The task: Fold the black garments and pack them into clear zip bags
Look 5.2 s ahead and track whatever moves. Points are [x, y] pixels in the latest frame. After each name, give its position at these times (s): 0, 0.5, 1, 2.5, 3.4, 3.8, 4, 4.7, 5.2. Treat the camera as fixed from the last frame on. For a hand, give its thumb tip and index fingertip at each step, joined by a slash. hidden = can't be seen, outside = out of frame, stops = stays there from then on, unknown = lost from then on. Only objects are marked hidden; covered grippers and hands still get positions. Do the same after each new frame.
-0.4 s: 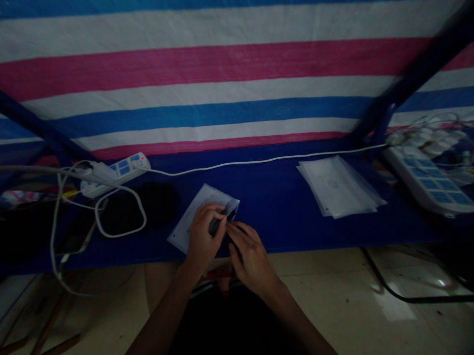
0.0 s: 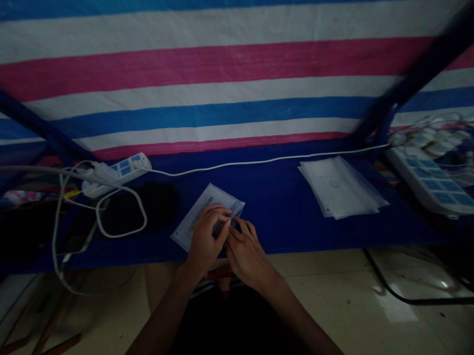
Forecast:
clear zip bag with printed logo: [207, 219] [210, 217] [227, 207] [236, 197] [235, 198] [232, 199] stops
left hand: [226, 220]/[231, 223] [202, 243]/[212, 221] [220, 230]/[226, 210] [230, 232]/[231, 233] [226, 234]/[230, 239] [226, 236]/[229, 241] [225, 235]/[228, 239] [228, 231]/[232, 232] [226, 231]/[232, 234]
right hand: [228, 243]/[213, 232] [248, 234]/[237, 226] [255, 216]/[255, 203] [237, 233]/[238, 233] [239, 231]/[243, 237] [241, 227]/[245, 236] stops

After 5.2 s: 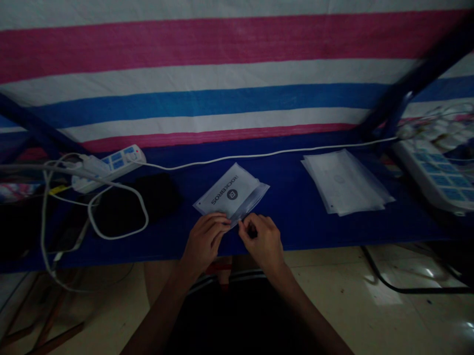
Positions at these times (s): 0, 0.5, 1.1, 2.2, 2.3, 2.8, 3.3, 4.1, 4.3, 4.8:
clear zip bag with printed logo: [231, 196] [226, 200] [224, 200] [223, 208] [222, 209] [218, 211] [219, 210] [221, 212] stops
left hand: [225, 228]/[232, 232] [223, 230]/[226, 234] [227, 229]/[229, 228] [222, 234]/[225, 240] [221, 235]/[224, 241] [215, 235]/[218, 242] stops
right hand: [241, 221]/[244, 231] [240, 223]/[242, 229] [240, 222]/[240, 222] [245, 218]/[249, 227] [246, 217]/[251, 226] [261, 205]/[266, 213] [255, 215]/[255, 194] [260, 208]/[257, 201] stops

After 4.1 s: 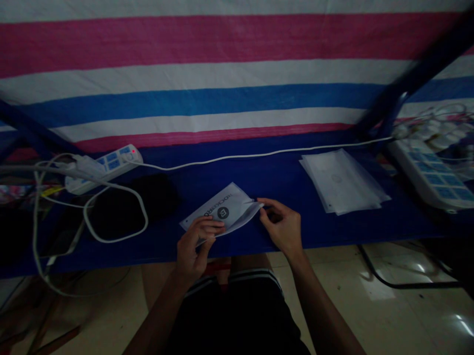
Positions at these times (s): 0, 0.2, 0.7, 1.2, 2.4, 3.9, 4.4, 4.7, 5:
clear zip bag with printed logo: [221, 213] [221, 213] [222, 213] [222, 212] [218, 198] [202, 148] stops
small folded black garment: hidden hidden hidden hidden [224, 200] [202, 147] stops
left hand: [213, 236]/[214, 242] [213, 235]/[214, 242] [214, 235]/[216, 241] [211, 232]/[213, 237] [219, 213]/[229, 186] [214, 169]/[211, 155] [223, 202]/[221, 184] [220, 217]/[220, 197] [178, 210]/[179, 198]
right hand: [260, 208]/[257, 201] [260, 208]/[257, 199] [259, 209]/[257, 201] [261, 207]/[258, 203] [265, 205]/[261, 209] [265, 205]/[260, 210] stops

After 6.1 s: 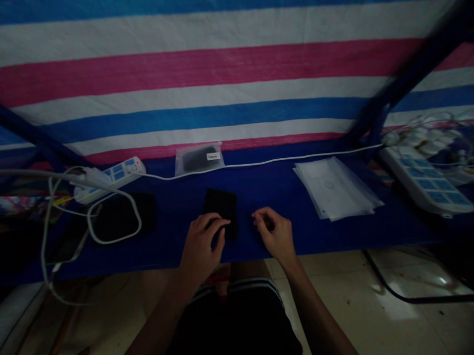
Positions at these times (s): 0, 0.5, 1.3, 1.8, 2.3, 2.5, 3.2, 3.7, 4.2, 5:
black hood-shaped garment: [220, 212] [226, 213] [230, 214] [228, 220] [230, 221] [232, 223] [225, 228] [225, 227] [227, 215] [231, 212]
left hand: [222, 228]/[231, 222] [227, 231]/[243, 207] [218, 226]/[226, 210] [213, 219]/[220, 216] [226, 240]/[224, 218] [225, 240]/[226, 220] [211, 215]/[206, 198] [209, 213]/[211, 196] [216, 217]/[223, 203] [215, 221]/[221, 212]
right hand: [256, 214]/[252, 219] [256, 215]/[251, 211] [245, 227]/[236, 204] [239, 235]/[235, 214] [240, 227]/[240, 219] [243, 222]/[245, 219] [245, 218]/[249, 221] [239, 228]/[235, 213] [248, 222]/[244, 207] [240, 229]/[239, 211]

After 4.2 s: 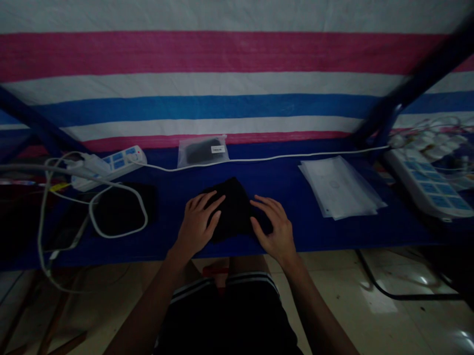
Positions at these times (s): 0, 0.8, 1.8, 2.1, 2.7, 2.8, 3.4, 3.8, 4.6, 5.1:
black hood-shaped garment: [231, 209] [235, 206] [231, 219] [233, 221] [229, 226] [228, 227] [230, 230] [228, 224] [230, 216] [227, 210]
left hand: [219, 211]/[226, 197] [218, 215]/[224, 206] [213, 225]/[212, 222] [214, 229]/[216, 218] [201, 219]/[208, 213] [200, 218]/[207, 211] [208, 204]/[210, 202] [210, 185]/[207, 190] [234, 231]/[241, 211] [225, 244]/[230, 217]
right hand: [252, 217]/[249, 202] [243, 224]/[242, 206] [253, 218]/[246, 215] [258, 215]/[250, 214] [247, 234]/[242, 214] [248, 232]/[242, 214] [257, 212]/[257, 213] [263, 208]/[260, 202] [252, 216]/[246, 206] [259, 217]/[251, 212]

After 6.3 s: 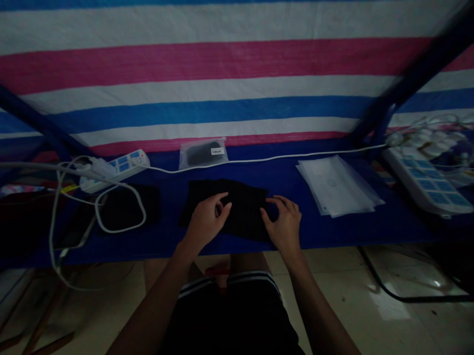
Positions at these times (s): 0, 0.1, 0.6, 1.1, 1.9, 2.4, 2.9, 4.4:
black hood-shaped garment: [231, 208] [232, 208] [229, 207] [229, 209] [229, 223] [229, 218] [229, 218] [228, 203]
left hand: [228, 203]/[227, 193] [210, 196]/[212, 188] [196, 194]/[189, 183] [187, 203]/[184, 201] [231, 217]/[234, 196] [240, 209]/[232, 180] [217, 172]/[213, 164] [222, 229]/[220, 205]
right hand: [264, 207]/[266, 200] [263, 206]/[266, 199] [266, 203]/[267, 201] [270, 217]/[271, 219] [263, 247]/[263, 251] [263, 241]/[257, 235] [272, 212]/[269, 208] [250, 237]/[251, 210]

